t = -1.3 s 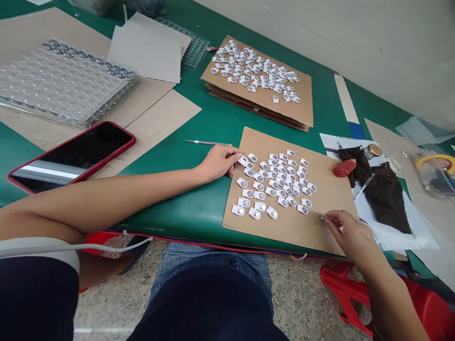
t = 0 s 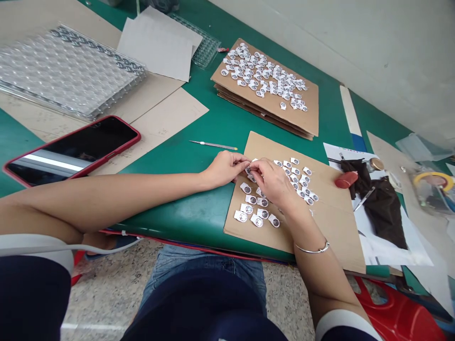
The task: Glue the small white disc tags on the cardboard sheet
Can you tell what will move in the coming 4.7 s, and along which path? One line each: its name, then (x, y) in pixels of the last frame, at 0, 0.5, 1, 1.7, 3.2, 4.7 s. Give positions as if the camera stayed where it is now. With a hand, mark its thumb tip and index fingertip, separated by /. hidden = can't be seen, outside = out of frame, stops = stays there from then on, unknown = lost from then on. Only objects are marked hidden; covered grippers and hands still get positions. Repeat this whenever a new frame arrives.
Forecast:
left hand: (249, 164)/(252, 165) (253, 170)/(253, 165) stops
right hand: (254, 172)/(250, 170) (257, 170)/(255, 168) (258, 170)/(254, 169) (259, 171)/(255, 170) (274, 159)/(270, 158) (259, 167)/(254, 166)

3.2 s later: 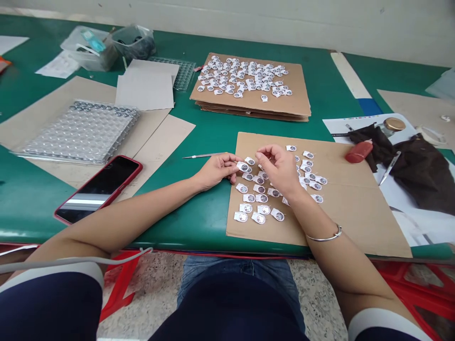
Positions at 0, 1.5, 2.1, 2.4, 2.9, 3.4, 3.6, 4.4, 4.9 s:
left hand: (242, 168)/(242, 163) (240, 170)/(240, 166) (237, 169)/(236, 168) (236, 169)/(239, 165) (236, 175)/(239, 169) (236, 176)/(243, 167) (237, 173)/(241, 168) (233, 171)/(240, 166) (237, 173)/(241, 167)
right hand: (257, 155)/(256, 154) (242, 166)/(240, 167) (239, 168)/(238, 168) (240, 166)/(240, 169) (242, 165)/(242, 168) (242, 164)/(243, 173) (242, 163)/(243, 171) (246, 167)/(245, 163) (245, 169)/(244, 165)

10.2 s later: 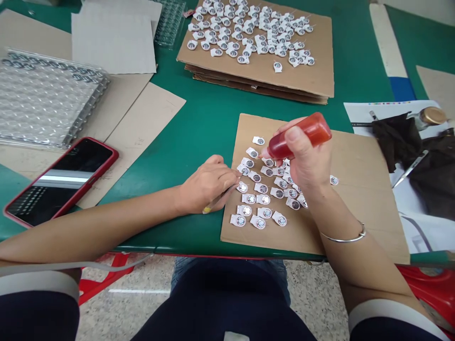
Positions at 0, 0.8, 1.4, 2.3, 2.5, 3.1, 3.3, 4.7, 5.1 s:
red glue bottle: (299, 137) (275, 149) (271, 151) (272, 150) (272, 150) (275, 148) (275, 148) (274, 155) (281, 160)
thin metal pick tool: (220, 197) (223, 207) (223, 208) (223, 209) (223, 209) (223, 208) (223, 208) (220, 192) (217, 182)
left hand: (237, 186)/(237, 184) (238, 188)/(228, 193) (239, 189)/(230, 193) (239, 188)/(230, 193) (238, 188)/(231, 193) (237, 188)/(230, 192) (238, 188)/(231, 192) (235, 184)/(232, 185) (234, 179)/(235, 182)
right hand: (290, 127)/(284, 133) (259, 146)/(261, 149) (257, 148)/(260, 151) (258, 148)/(260, 148) (259, 147)/(261, 149) (260, 144)/(262, 149) (260, 144)/(263, 149) (251, 160)/(264, 155) (262, 159)/(271, 155)

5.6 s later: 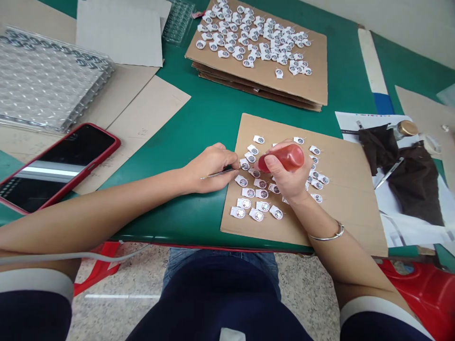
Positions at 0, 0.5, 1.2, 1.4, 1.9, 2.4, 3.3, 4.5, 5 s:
thin metal pick tool: (220, 172) (221, 173) (221, 172) (220, 172) (220, 171) (220, 171) (220, 171) (216, 158) (226, 169)
left hand: (235, 171)/(236, 173) (235, 172)/(237, 174) (235, 171)/(238, 171) (234, 172)/(238, 172) (235, 171)/(237, 171) (233, 171)/(236, 172) (234, 172)/(235, 172) (242, 158)/(240, 157) (243, 167)/(242, 164)

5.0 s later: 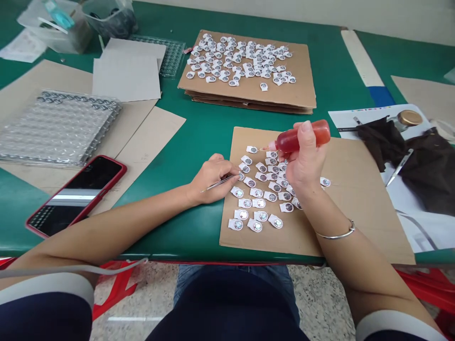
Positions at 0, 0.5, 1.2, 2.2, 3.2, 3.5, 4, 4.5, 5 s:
red glue bottle: hidden (288, 142) (269, 152) (269, 152) (272, 151) (273, 152) (273, 153) stops
thin metal pick tool: (220, 183) (222, 184) (223, 199) (223, 200) (224, 196) (224, 196) (223, 195) stops
left hand: (237, 180)/(236, 177) (237, 179)/(236, 178) (236, 181)/(231, 185) (237, 180)/(231, 186) (240, 181)/(232, 184) (238, 181)/(234, 184) stops

